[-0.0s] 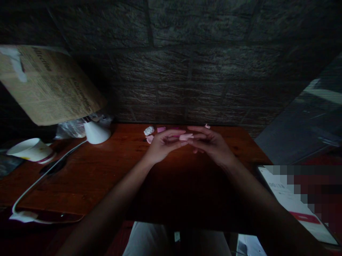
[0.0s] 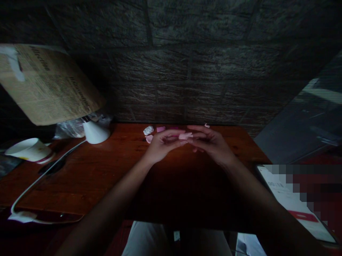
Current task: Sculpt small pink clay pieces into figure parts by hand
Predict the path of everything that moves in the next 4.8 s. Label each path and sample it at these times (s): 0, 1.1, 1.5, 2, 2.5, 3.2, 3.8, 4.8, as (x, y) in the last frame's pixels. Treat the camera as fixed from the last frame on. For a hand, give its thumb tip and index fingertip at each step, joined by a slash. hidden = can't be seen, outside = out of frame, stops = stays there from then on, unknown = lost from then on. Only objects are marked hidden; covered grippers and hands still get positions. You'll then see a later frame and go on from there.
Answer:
left hand: (185, 144)/(185, 135) (183, 134)/(184, 137) (186, 143)/(186, 134) (187, 146)/(186, 133) (189, 146)/(188, 134) (187, 145)/(186, 129) (185, 141)/(185, 133) (186, 142)/(186, 133)
right hand: (188, 142)/(185, 130) (190, 141)/(185, 136) (191, 138)/(186, 136) (192, 139)/(188, 133) (187, 139)/(186, 130) (191, 134)/(190, 130) (189, 136)/(189, 132) (186, 137)/(187, 134)

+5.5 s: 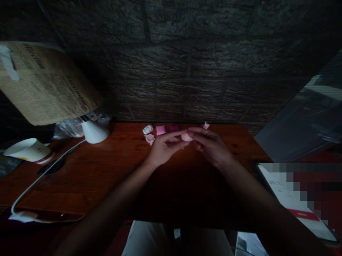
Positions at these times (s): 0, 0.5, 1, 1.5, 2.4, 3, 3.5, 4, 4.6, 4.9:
right hand: (188, 133)/(188, 130) (186, 137)/(186, 131) (187, 135)/(186, 130) (184, 139)/(186, 130) (188, 136)/(187, 132) (185, 141)/(185, 128) stops

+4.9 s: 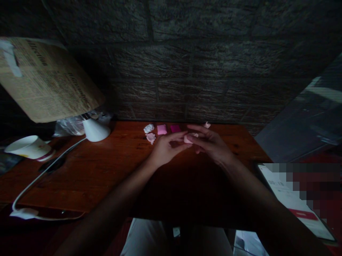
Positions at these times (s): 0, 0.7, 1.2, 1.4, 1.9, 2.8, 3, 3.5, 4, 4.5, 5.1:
left hand: (191, 145)/(191, 134) (190, 144)/(191, 133) (188, 141)/(189, 130) (189, 142)/(189, 130) (184, 133)/(186, 133) (185, 135)/(185, 132) (185, 135)/(186, 133) (187, 136)/(188, 134) stops

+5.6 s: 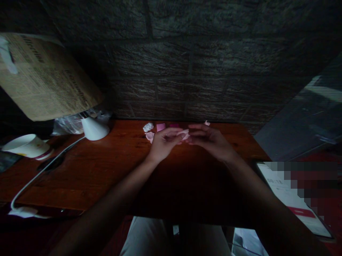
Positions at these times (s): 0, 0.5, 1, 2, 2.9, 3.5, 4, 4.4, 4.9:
light pink clay piece: (184, 134) (184, 133) (186, 134) (187, 136) (187, 143) (187, 144) (187, 138) stops
left hand: (186, 136)/(184, 131) (185, 138)/(186, 131) (188, 140)/(188, 131) (188, 142)/(189, 133) (186, 137)/(187, 141) (185, 136)/(187, 142) (185, 134)/(188, 138) (183, 131)/(187, 142) (185, 131)/(188, 143)
right hand: (188, 141)/(187, 128) (189, 136)/(188, 127) (191, 132)/(189, 127) (189, 141)/(187, 130) (192, 142)/(184, 139) (192, 142)/(184, 142) (189, 142)/(185, 139) (191, 137)/(186, 138) (190, 136)/(188, 140)

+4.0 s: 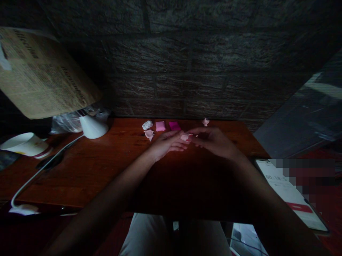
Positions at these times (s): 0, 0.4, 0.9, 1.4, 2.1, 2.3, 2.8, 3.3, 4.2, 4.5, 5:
left hand: (184, 132)/(187, 136) (182, 130)/(186, 140) (184, 130)/(187, 141) (184, 131)/(189, 136) (185, 133)/(188, 133) (185, 133)/(188, 132) (185, 135)/(186, 130) (185, 138)/(186, 130) (187, 142)/(187, 131) stops
right hand: (188, 140)/(184, 138) (190, 135)/(185, 137) (189, 134)/(186, 139) (190, 131)/(188, 133) (188, 138)/(184, 139) (189, 138)/(184, 138) (187, 138)/(183, 139) (187, 138)/(185, 138) (187, 136)/(184, 139) (186, 139)/(185, 139) (185, 139)/(183, 139)

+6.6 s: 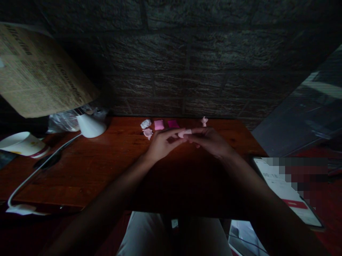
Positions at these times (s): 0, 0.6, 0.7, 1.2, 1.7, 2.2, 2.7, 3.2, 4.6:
left hand: (185, 140)/(186, 129) (184, 137)/(186, 128) (184, 137)/(187, 128) (181, 129)/(187, 130) (187, 137)/(189, 128) stops
right hand: (184, 137)/(180, 137) (189, 127)/(188, 132) (189, 127)/(188, 132) (185, 132)/(186, 130) (187, 129)/(185, 133) (188, 131)/(185, 130) (188, 128)/(187, 135) (188, 133)/(184, 135) (187, 131)/(186, 141)

